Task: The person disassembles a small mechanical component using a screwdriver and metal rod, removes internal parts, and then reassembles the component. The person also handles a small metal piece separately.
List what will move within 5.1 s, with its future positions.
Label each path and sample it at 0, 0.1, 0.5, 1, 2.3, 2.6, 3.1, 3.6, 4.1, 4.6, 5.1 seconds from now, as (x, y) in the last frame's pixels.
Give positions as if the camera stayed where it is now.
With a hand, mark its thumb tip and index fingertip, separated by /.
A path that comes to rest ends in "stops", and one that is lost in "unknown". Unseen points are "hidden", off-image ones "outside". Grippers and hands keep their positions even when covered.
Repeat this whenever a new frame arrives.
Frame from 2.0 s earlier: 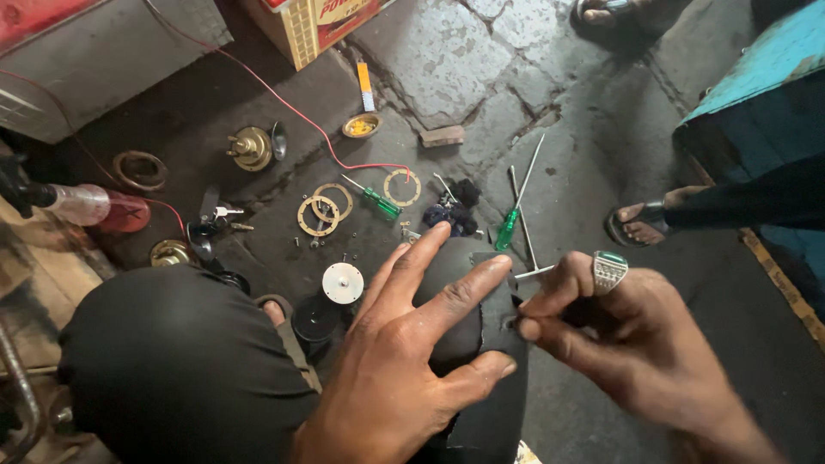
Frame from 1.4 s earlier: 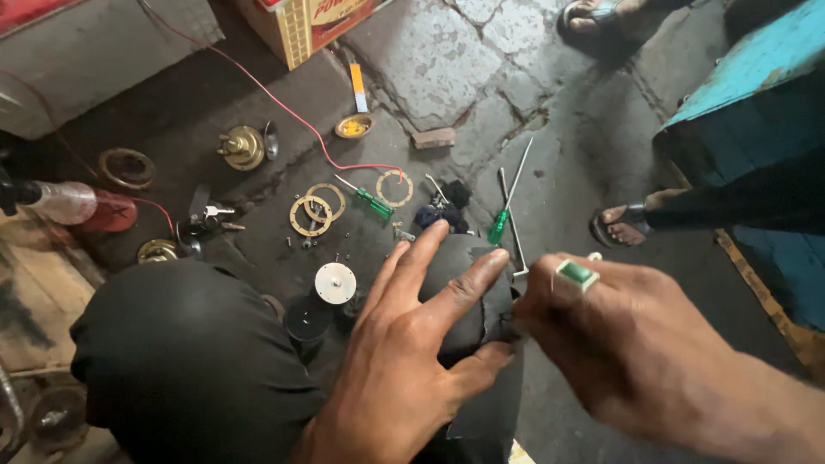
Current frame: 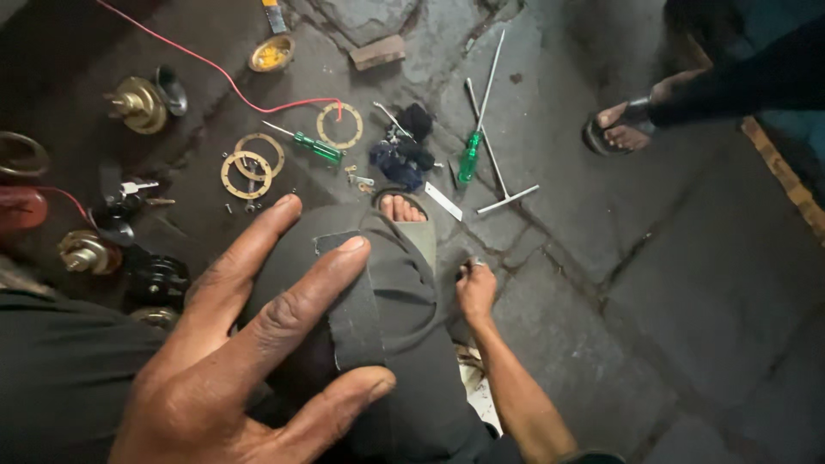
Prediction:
dark grey sandpaper strip: (353, 309) (354, 307) (356, 301) (364, 296) (364, 379) (362, 381) (358, 385) (366, 399) (354, 414) (358, 404) (371, 402)
small flat metal piece: hidden hidden hidden hidden (491, 335) (444, 345) (414, 350) (389, 363) (403, 363) (423, 347) (440, 334)
left hand: (383, 391)/(361, 259) (386, 388)/(361, 257) (389, 385)/(363, 252) (397, 379)/(374, 253) (391, 445)/(361, 314) (386, 449)/(354, 315) outside/(351, 327) outside/(355, 330) outside/(348, 329) outside/(357, 329) outside/(366, 328)
right hand: (464, 266)/(467, 263) (469, 268)/(471, 266) (471, 271)/(476, 270) (470, 265)/(474, 262) (515, 338)/(503, 326) (482, 364)/(470, 346) (457, 369)/(439, 367) (439, 363)/(402, 365) (441, 363)/(413, 349) (465, 332)/(444, 317) (483, 344)/(483, 298)

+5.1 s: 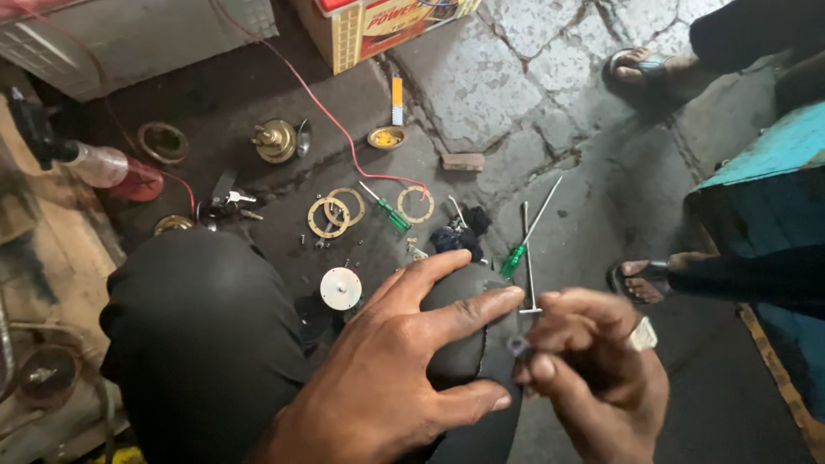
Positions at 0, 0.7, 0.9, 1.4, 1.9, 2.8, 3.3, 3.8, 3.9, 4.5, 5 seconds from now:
small flat metal piece: (518, 347) (503, 346) (499, 355) (500, 321) (495, 364) (489, 332) (500, 313) (500, 337) (498, 314) (493, 313) (497, 340)
right hand: (550, 361)/(558, 327) (519, 345)/(525, 327) (517, 349)/(523, 331) (518, 347)/(525, 331) (515, 361)/(525, 346) (516, 344)/(520, 333) (520, 339)/(525, 326) (516, 346)/(525, 331) (522, 340)/(531, 327) (517, 342)/(523, 330) (523, 351)/(521, 339)

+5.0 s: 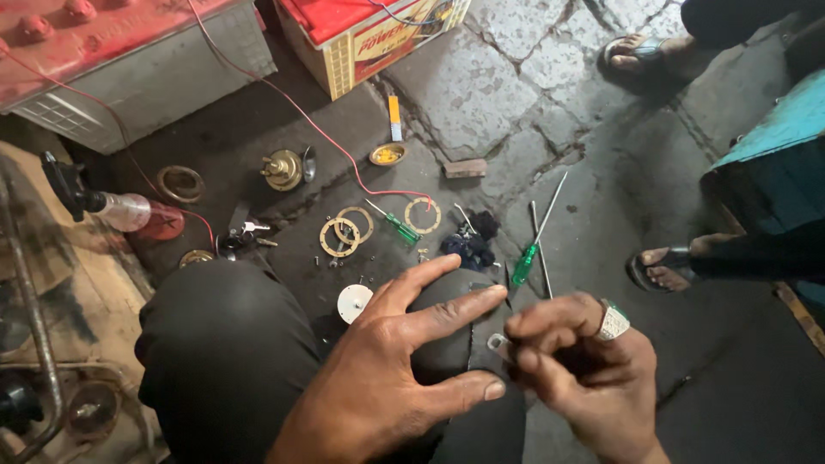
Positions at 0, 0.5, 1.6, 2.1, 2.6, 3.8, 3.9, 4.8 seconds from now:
small flat metal piece: (498, 343) (490, 356) hidden hidden hidden hidden hidden (490, 318)
left hand: (490, 403)/(499, 297) (491, 399)/(501, 299) (494, 403)/(506, 300) (502, 406)/(514, 302) (496, 405)/(508, 302) (471, 392)/(484, 301) (479, 402)/(493, 303) (484, 399)/(490, 297)
right hand: (524, 352)/(521, 340) (520, 373)/(513, 350) (536, 359)/(523, 328) (544, 360)/(530, 329) (547, 383)/(538, 353) (513, 362)/(517, 341) (510, 357)/(515, 336) (512, 340)/(511, 311)

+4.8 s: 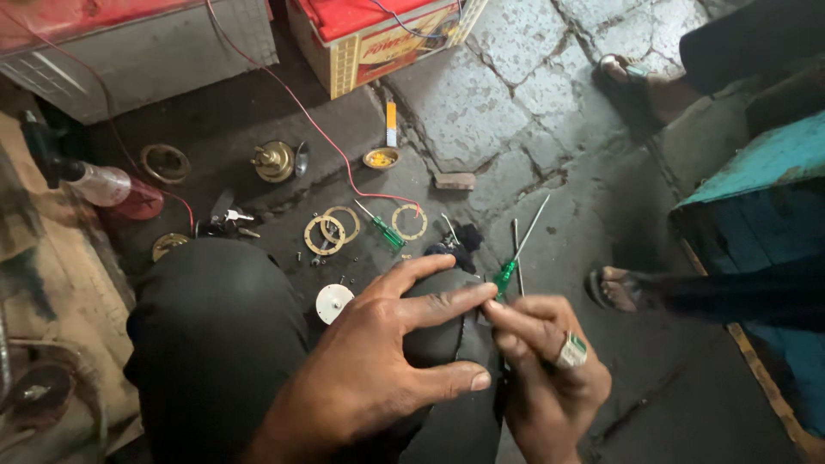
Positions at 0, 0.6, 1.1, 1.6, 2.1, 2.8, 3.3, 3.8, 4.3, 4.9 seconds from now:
dark grey sandpaper strip: (476, 338) (483, 349) (503, 301) (503, 301) (529, 357) (486, 343) (503, 370) (495, 358) (491, 338) (494, 328)
small flat metal piece: (485, 317) (516, 334) (530, 367) (513, 367) (436, 298) hidden hidden hidden (478, 349) (483, 348)
left hand: (478, 390)/(487, 297) (490, 415)/(498, 295) (510, 384)/(514, 355) (500, 383)/(500, 353) (427, 318)/(432, 272) (420, 314)/(419, 306) (468, 328)/(454, 324) (457, 359)/(456, 324) (475, 365)/(465, 352) (477, 362)/(465, 355)
right hand: (505, 338)/(504, 312) (555, 353)/(540, 329) (557, 377)/(545, 345) (544, 388)/(567, 335) (474, 376)/(522, 320) (501, 344)/(493, 338) (509, 361)/(505, 352) (510, 346)/(504, 334) (500, 342)/(499, 329) (496, 339)/(499, 332)

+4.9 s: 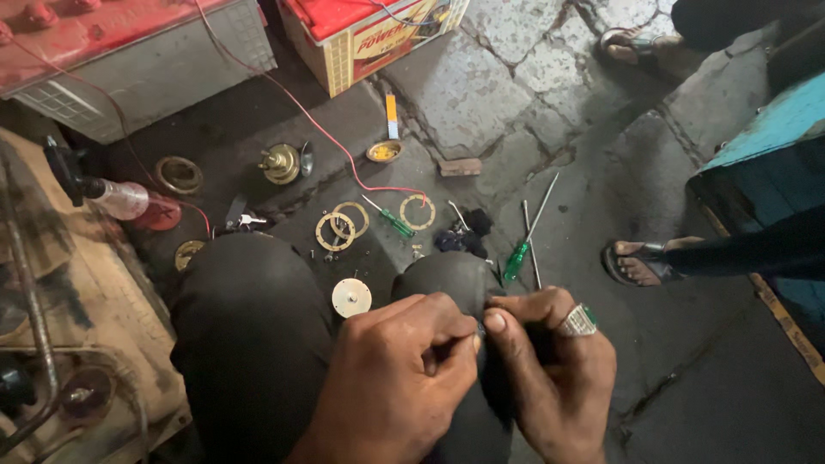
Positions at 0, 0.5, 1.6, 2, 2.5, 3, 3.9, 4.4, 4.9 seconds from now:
dark grey sandpaper strip: (490, 309) (489, 324) (489, 300) (494, 321) (487, 308) (486, 327) (514, 332) (531, 320) (497, 325)
left hand: (474, 344)/(463, 337) (473, 342)/(463, 338) (474, 339)/(463, 341) (472, 338)/(456, 340) (477, 332)/(456, 337) (475, 342)/(455, 347) (476, 342)/(458, 344) (471, 346)/(455, 348) (467, 351)/(450, 350)
right hand: (496, 321)/(499, 313) (495, 315)/(503, 317) (499, 305)/(506, 305) (496, 300)/(500, 298) (499, 302)/(507, 307) (493, 309)/(501, 314) (507, 289)/(516, 297) (542, 310)/(533, 301) (490, 320)/(505, 310)

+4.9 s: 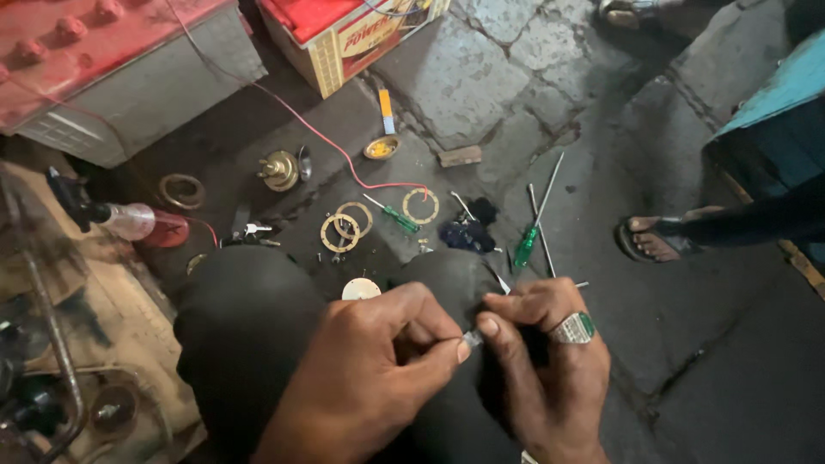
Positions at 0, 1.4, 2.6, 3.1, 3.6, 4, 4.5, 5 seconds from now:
dark grey sandpaper strip: (481, 322) (476, 334) (472, 351) (457, 346) (458, 354) (462, 348) hidden hidden
small flat metal piece: (472, 339) hidden (489, 324) hidden hidden hidden hidden hidden
left hand: (454, 349)/(438, 348) (477, 313)/(478, 290) (450, 364)/(456, 326) (441, 353)/(447, 325) (442, 349)/(450, 327) (447, 380)/(459, 320) (457, 372)/(456, 321) (461, 376)/(461, 322)
right hand: (479, 315)/(493, 304) (488, 329)/(500, 325) (505, 371)/(495, 344) (499, 369)/(483, 347) (509, 395)/(470, 356) (493, 396)/(482, 356) (501, 403)/(496, 356) (504, 376)/(489, 338)

